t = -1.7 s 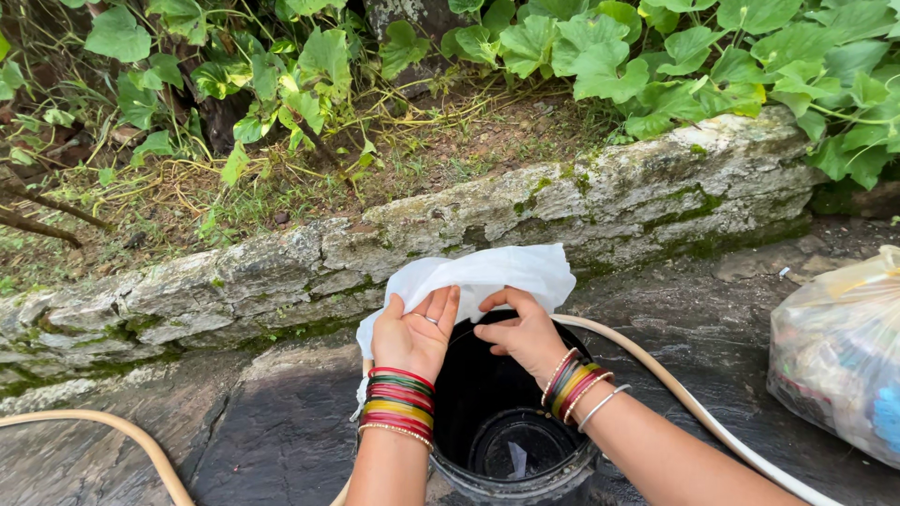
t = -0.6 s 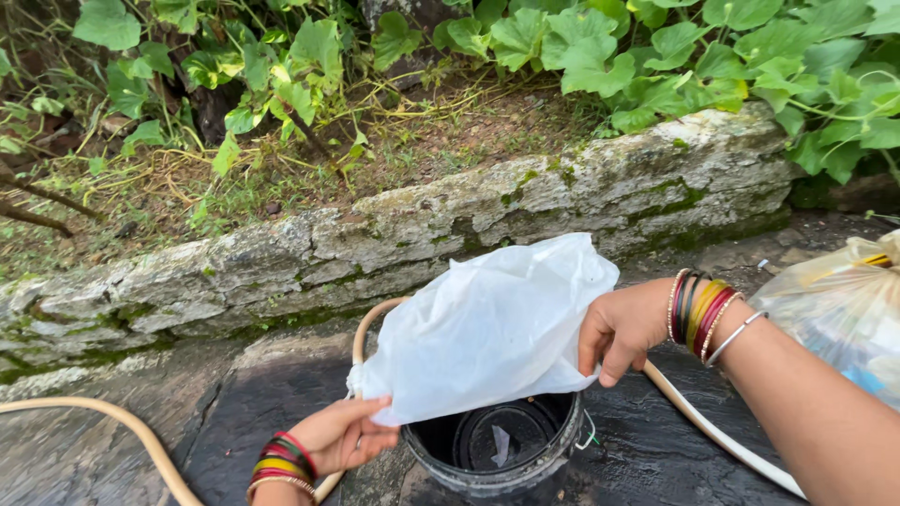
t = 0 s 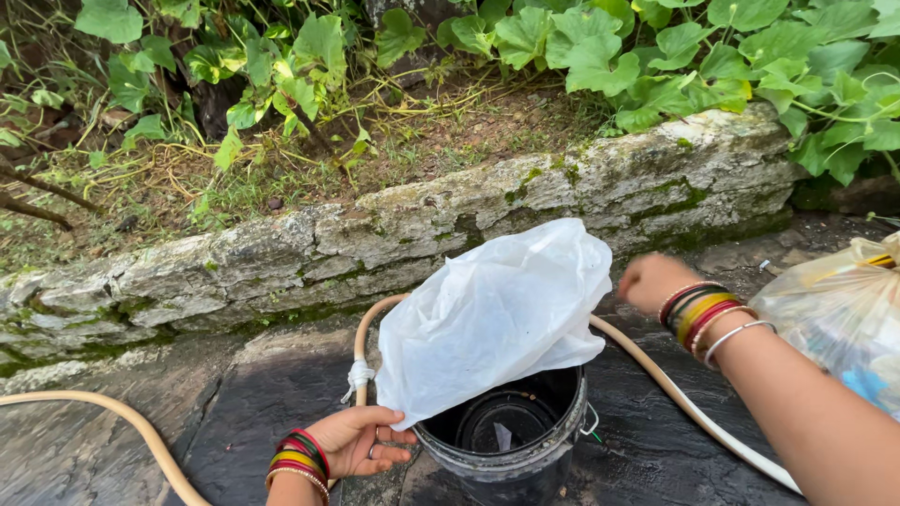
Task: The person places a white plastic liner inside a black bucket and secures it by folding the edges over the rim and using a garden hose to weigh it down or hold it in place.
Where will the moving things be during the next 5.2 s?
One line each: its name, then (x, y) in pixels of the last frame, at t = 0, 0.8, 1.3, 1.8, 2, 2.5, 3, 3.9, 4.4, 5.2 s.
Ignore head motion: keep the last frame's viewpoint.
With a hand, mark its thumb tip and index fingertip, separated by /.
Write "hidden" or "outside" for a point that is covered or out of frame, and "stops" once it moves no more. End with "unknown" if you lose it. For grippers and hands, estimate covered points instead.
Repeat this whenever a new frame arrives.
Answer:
white plastic liner: (492, 318) (481, 311) (493, 360) (491, 353) (493, 371) (496, 381) (502, 374) (498, 385) (489, 374) (501, 379)
left hand: (396, 409)/(403, 424) (400, 411)/(402, 429) (405, 446)/(412, 448) (418, 451)/(413, 449) (387, 415)/(386, 410) (389, 342)/(393, 362) (390, 336)/(401, 343) (415, 339)/(423, 331) (404, 360)/(403, 371) (403, 347)/(417, 364)
right hand: (624, 292)/(616, 295) (501, 370)/(488, 360) (502, 505)/(501, 471) (471, 417)/(498, 404) (517, 250)/(533, 229) (560, 295)/(568, 316) (554, 281)/(553, 300) (521, 324)/(519, 327) (567, 292)/(554, 332) (573, 279)/(568, 296)

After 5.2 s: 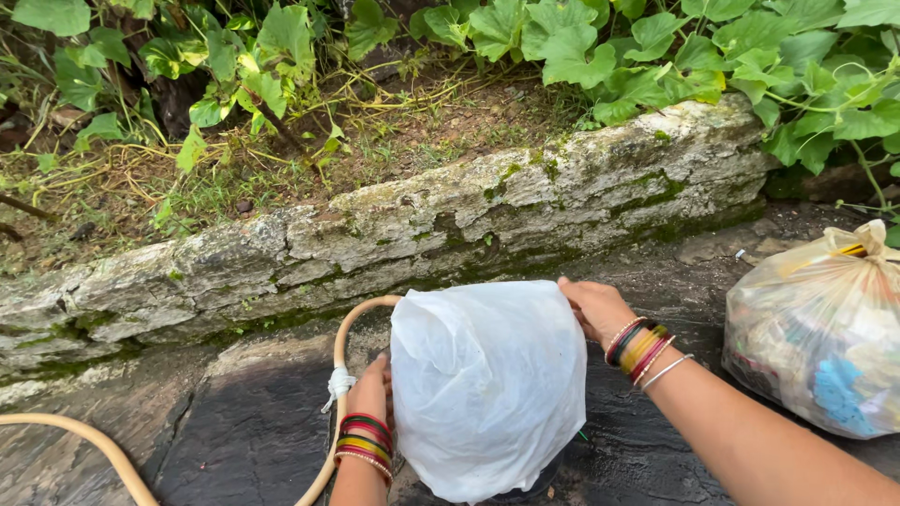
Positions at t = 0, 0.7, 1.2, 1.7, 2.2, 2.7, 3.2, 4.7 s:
white plastic liner: (488, 387) (490, 377) (488, 381) (488, 383) (488, 381) (484, 383) (473, 338) (470, 337)
left hand: (384, 356)/(399, 374) (393, 342)/(406, 356) (398, 301)/(400, 301) (471, 364)/(466, 353) (390, 320)/(405, 341) (384, 345)/(403, 362) (384, 360)/(397, 360) (382, 325)/(378, 335)
right hand: (559, 280)/(554, 297) (558, 317)/(555, 326) (539, 277)/(533, 268) (505, 350)/(490, 349) (535, 281)/(527, 297) (557, 295)/(534, 310) (554, 287)/(541, 297) (475, 367)/(501, 345)

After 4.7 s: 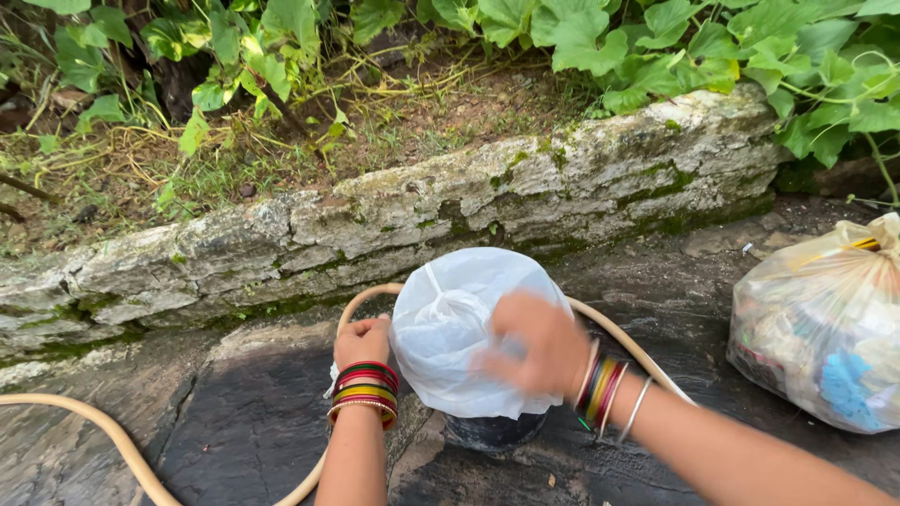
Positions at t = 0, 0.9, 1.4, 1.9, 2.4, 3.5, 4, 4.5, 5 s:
white plastic liner: (471, 330) (474, 345) (468, 339) (472, 338) (473, 328) (460, 347) (447, 343) (463, 358) (467, 336)
black bucket: (491, 424) (491, 424) (491, 424) hidden hidden hidden hidden hidden (474, 355)
left hand: (383, 318)/(379, 329) (446, 323)/(450, 296) (453, 358)/(460, 342) (467, 297)/(465, 267) (477, 248)/(465, 261) (443, 242)/(430, 268) (415, 280)/(409, 293) (407, 288)/(400, 299) (391, 296)/(391, 294)
right hand: (477, 361)/(503, 339) (474, 330)/(483, 313) (487, 346)/(502, 357) (490, 352)/(503, 362) (488, 356)/(500, 360) (453, 268)/(462, 265) (448, 269)/(460, 268) (457, 275)/(454, 250) (490, 263)/(496, 234)

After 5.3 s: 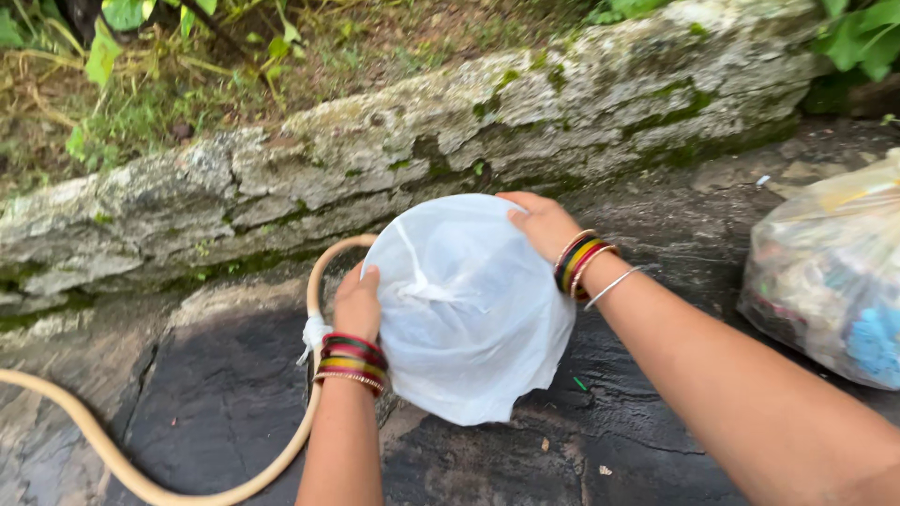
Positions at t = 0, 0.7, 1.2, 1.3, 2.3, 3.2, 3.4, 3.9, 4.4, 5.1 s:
white plastic liner: (467, 306) (427, 268) (417, 251) (419, 253) (421, 273) (475, 261) (476, 260) (475, 261) (476, 257) (457, 280)
black bucket: (467, 335) (450, 357) (451, 341) (452, 342) (452, 367) (476, 379) stops
left hand: (371, 268)/(376, 258) (359, 262)/(334, 286) (363, 282)/(323, 266) (364, 283)/(324, 267) (349, 290)/(331, 256) (382, 267)/(379, 280) (382, 267)/(377, 279) (382, 262)/(372, 283) (370, 242)/(339, 249) (397, 250)/(351, 241)
right hand: (510, 214)/(501, 199) (512, 224)/(556, 197) (485, 232)/(499, 191) (485, 233)/(499, 193) (487, 243)/(487, 207) (455, 386)/(428, 347) (461, 378)/(436, 370) (449, 368)/(456, 355) (442, 363)/(452, 335) (464, 245)/(491, 197)

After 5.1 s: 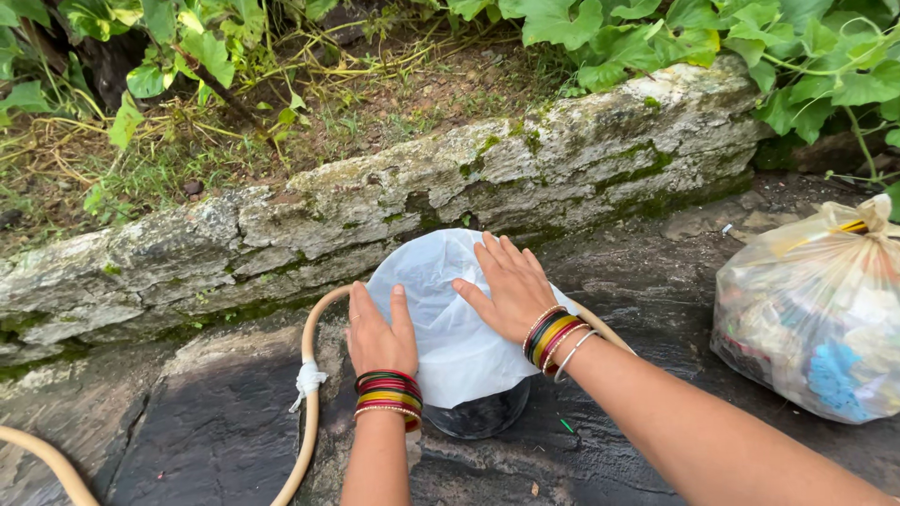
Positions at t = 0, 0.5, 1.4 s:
left hand: (398, 291)/(354, 282) (407, 291)/(354, 287) (378, 340)/(351, 327)
right hand: (459, 285)/(482, 242) (461, 285)/(489, 244) (473, 305)/(497, 245)

